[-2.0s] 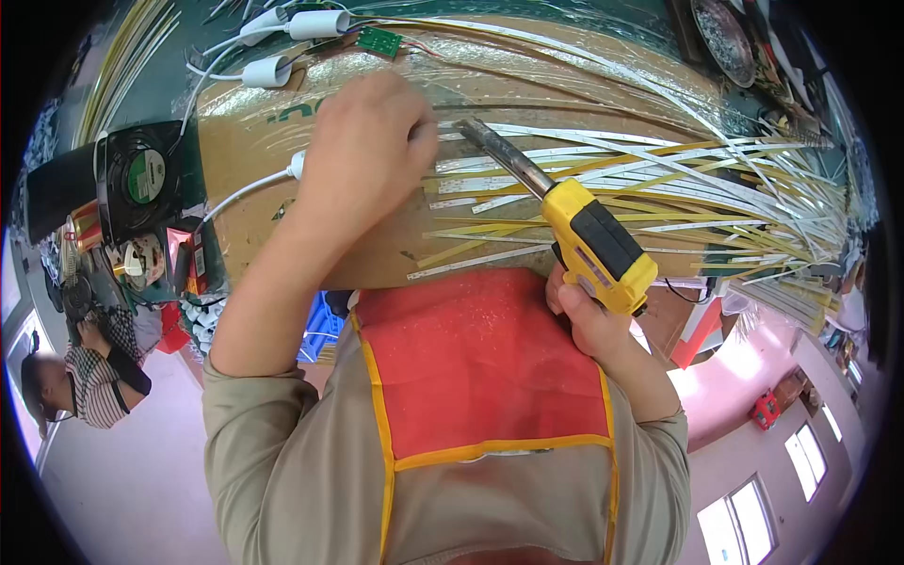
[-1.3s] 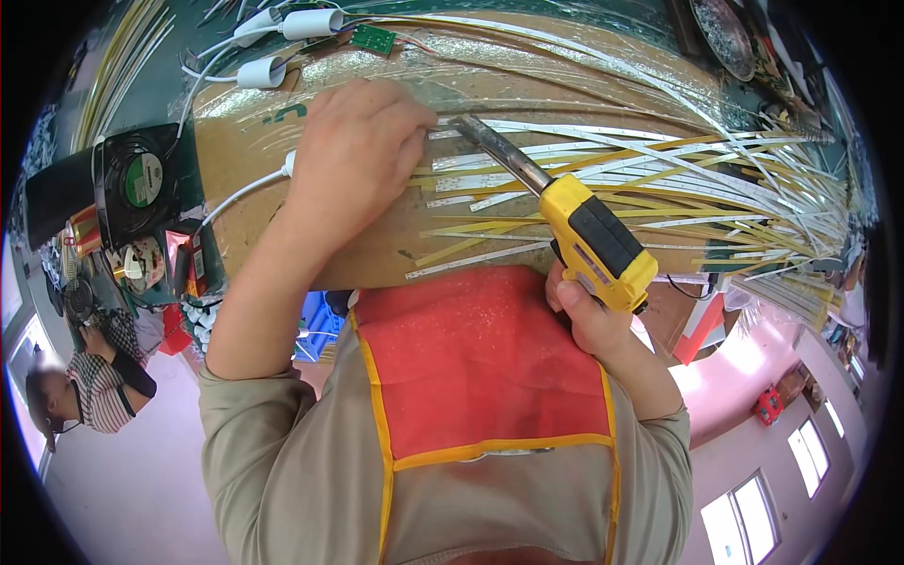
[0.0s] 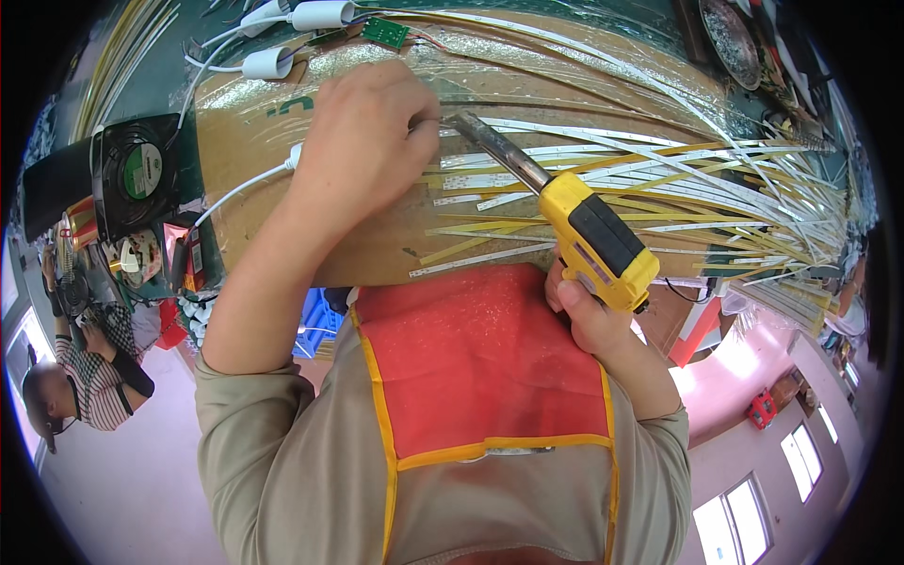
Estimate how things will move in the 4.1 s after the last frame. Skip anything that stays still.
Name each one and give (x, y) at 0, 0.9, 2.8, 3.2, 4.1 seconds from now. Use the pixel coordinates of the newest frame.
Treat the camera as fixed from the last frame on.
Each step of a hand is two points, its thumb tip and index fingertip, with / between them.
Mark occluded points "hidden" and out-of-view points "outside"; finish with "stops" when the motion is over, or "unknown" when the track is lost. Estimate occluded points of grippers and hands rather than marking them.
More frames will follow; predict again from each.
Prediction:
yellow soldering gun: (578, 218) (581, 216) (603, 226) stops
left hand: (423, 117)/(417, 113) (424, 118)/(419, 114) (413, 131)/(420, 108) (414, 138)/(429, 118) (437, 127)/(433, 116)
right hand: (549, 288)/(554, 243) (555, 289)/(559, 238) (573, 289)/(575, 232) stops

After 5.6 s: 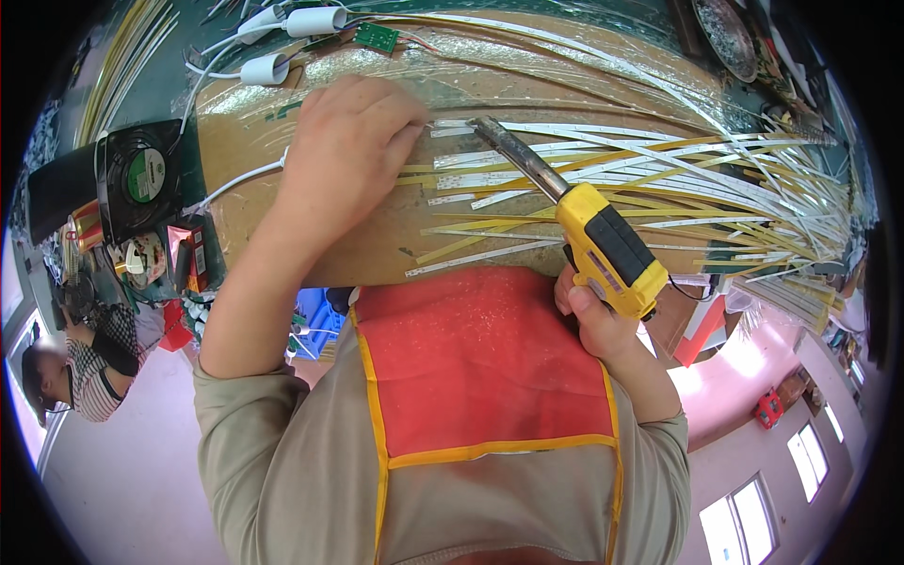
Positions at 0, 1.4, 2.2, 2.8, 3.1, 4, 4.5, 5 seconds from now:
yellow soldering gun: hidden (577, 221) (602, 229) (636, 236) (643, 233) (649, 233) (695, 245) (684, 241)
white socket with circuit board: (287, 160) hidden (293, 157) (292, 158) (291, 158) (370, 137) (336, 37) outside
long white LED strip: (607, 130) (607, 130) (607, 130) (607, 130) (607, 130) (620, 133) (646, 75) (645, 81)

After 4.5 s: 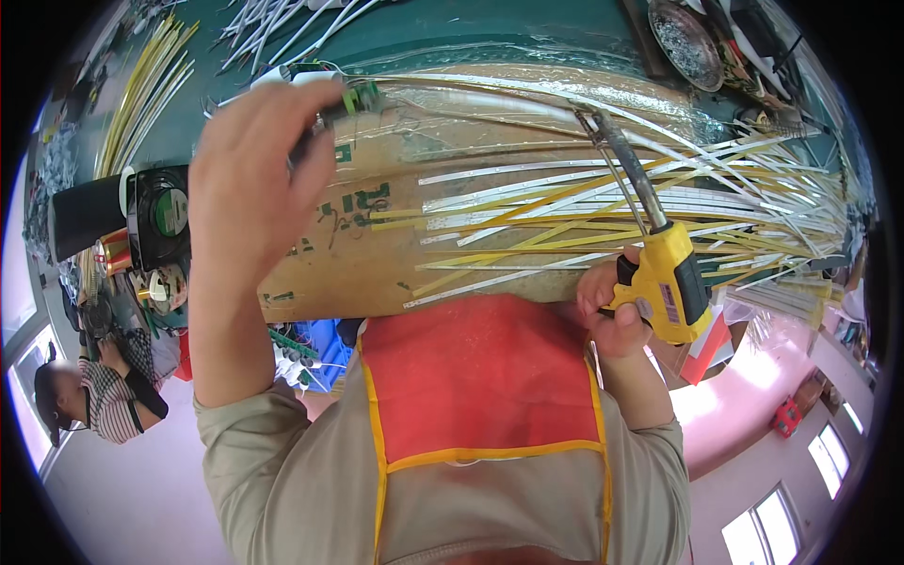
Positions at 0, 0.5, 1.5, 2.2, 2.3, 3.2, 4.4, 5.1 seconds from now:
yellow soldering gun: (667, 260) (655, 258) (641, 264) (638, 259) (636, 258) (646, 258) (596, 261) (561, 247)
white socket with circuit board: (332, 102) (315, 90) stops
white socket with circuit board: hidden hidden hidden outside outside (340, 181) hidden hidden
long white LED strip: (586, 161) (599, 162) (599, 131) (596, 131) (596, 131) (596, 131) (586, 126) (580, 127)
left hand: (316, 131)/(333, 88) (429, 155)/(421, 144) (421, 172)/(437, 162) (361, 14)/(356, 0) (357, 10)/outside (275, 228)/(270, 198) (388, 162)/(387, 154) (387, 171)/(379, 166)
right hand: (625, 315)/(618, 241) (614, 312)/(613, 237) (603, 320)/(597, 259) (600, 316)/(596, 242) (600, 315)/(596, 241) (607, 314)/(602, 241) (557, 317)/(556, 300) (533, 312)/(537, 283)

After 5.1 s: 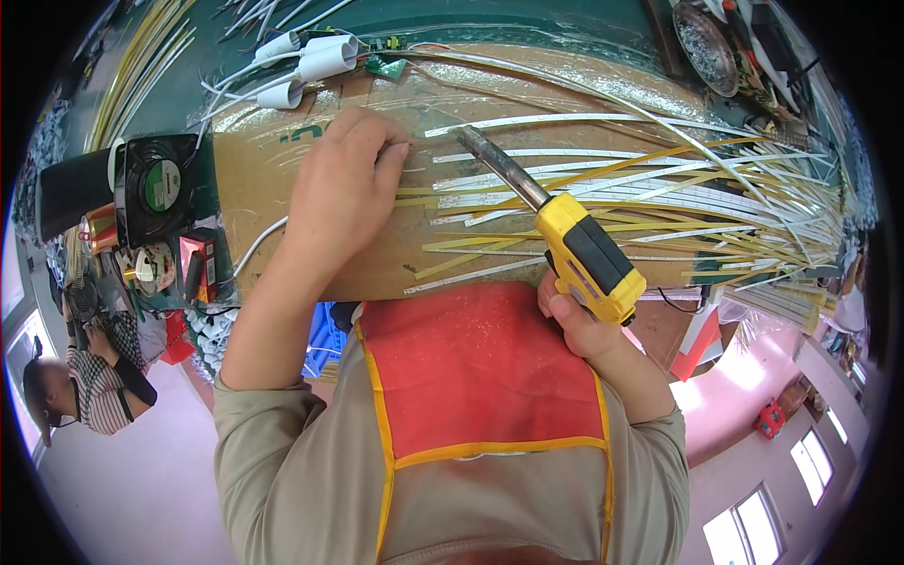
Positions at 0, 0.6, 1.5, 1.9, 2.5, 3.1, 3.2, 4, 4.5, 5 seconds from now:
yellow soldering gun: (573, 236) (563, 228) (568, 229) (557, 224) (576, 224) (580, 226) (579, 226) (580, 224) (580, 224) (565, 227)
right hand: (543, 301)/(547, 270) (538, 294)/(543, 274) (543, 295)/(544, 252) (537, 289)/(539, 249) (546, 294)/(550, 237) (552, 294)/(554, 246) (551, 292)/(555, 238) (553, 289)/(555, 239) (554, 288)/(555, 237) (541, 291)/(544, 245)

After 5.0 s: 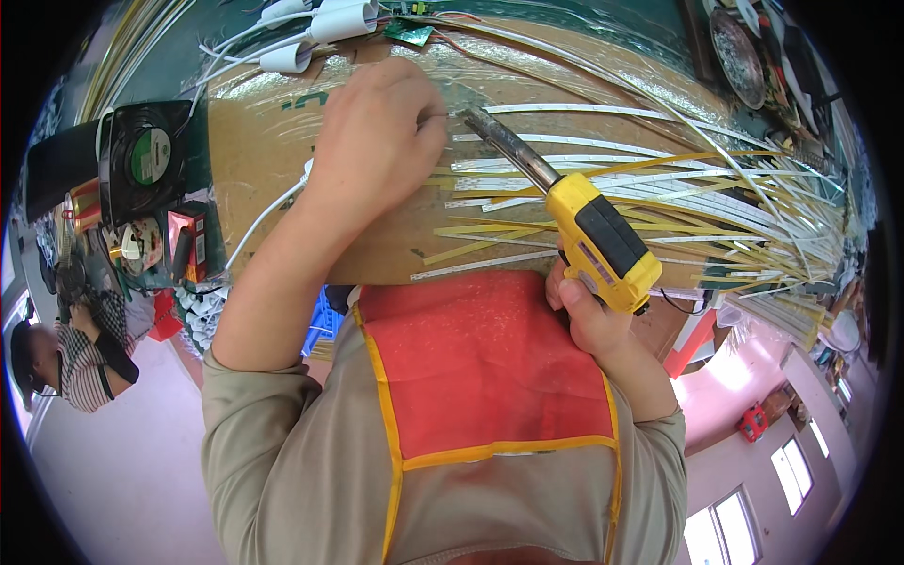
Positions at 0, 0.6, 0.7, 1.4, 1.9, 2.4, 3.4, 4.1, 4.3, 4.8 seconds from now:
yellow soldering gun: (583, 220) (597, 221) (601, 221) (606, 220) (606, 218) (605, 219) (578, 214) (627, 225) stops
left hand: (432, 115)/(424, 110) (433, 117)/(424, 111) (434, 116)/(425, 112) (433, 115)/(426, 110) (429, 136)/(428, 123) (434, 113)/(429, 104) stops
right hand: (555, 285)/(560, 237) (561, 288)/(566, 229) (566, 289)/(571, 227) (573, 282)/(575, 228) (574, 281)/(574, 229) (573, 282)/(573, 230) (553, 280)/(558, 240) (589, 290)/(589, 224) stops

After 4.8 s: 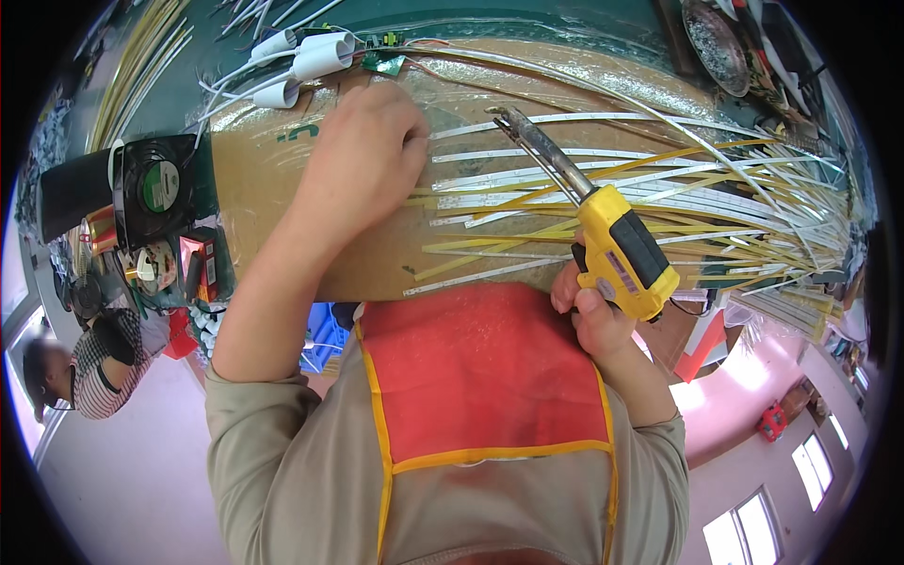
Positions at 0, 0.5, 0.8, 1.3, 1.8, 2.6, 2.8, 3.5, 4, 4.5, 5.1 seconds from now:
yellow soldering gun: (613, 230) (614, 233) (615, 236) (631, 239) (640, 236) (651, 241) (648, 238) (643, 237) (648, 239) (647, 239) (622, 246)
white socket with circuit board: hidden hidden (380, 161) (366, 83) (300, 114) stops
white socket with circuit board: hidden hidden hidden hidden hidden outside outside outside outside (306, 181) hidden
long white LED strip: (605, 117) (605, 117) (607, 117) (607, 93) (609, 100) stops
long white LED strip: hidden hidden hidden (616, 153) (616, 153) (636, 128) (633, 123) (617, 123) stops
left hand: (415, 137)/(410, 133) (416, 139)/(412, 135) (391, 164)/(395, 135) (368, 101)/(376, 72) (484, 220)/(482, 208) (459, 155)/(457, 150) (447, 136)/(441, 131) outside (274, 47)/(272, 13) (323, 197)/(304, 164) (379, 135)/(384, 122)
right hand: (573, 298)/(575, 231) (575, 301)/(574, 233) (576, 302)/(575, 232) (591, 300)/(591, 231) (602, 300)/(597, 225) (614, 298)/(606, 228) (611, 298)/(603, 228) (606, 296)/(600, 226) (609, 298)/(603, 228) (607, 297)/(600, 228) (577, 306)/(578, 242)

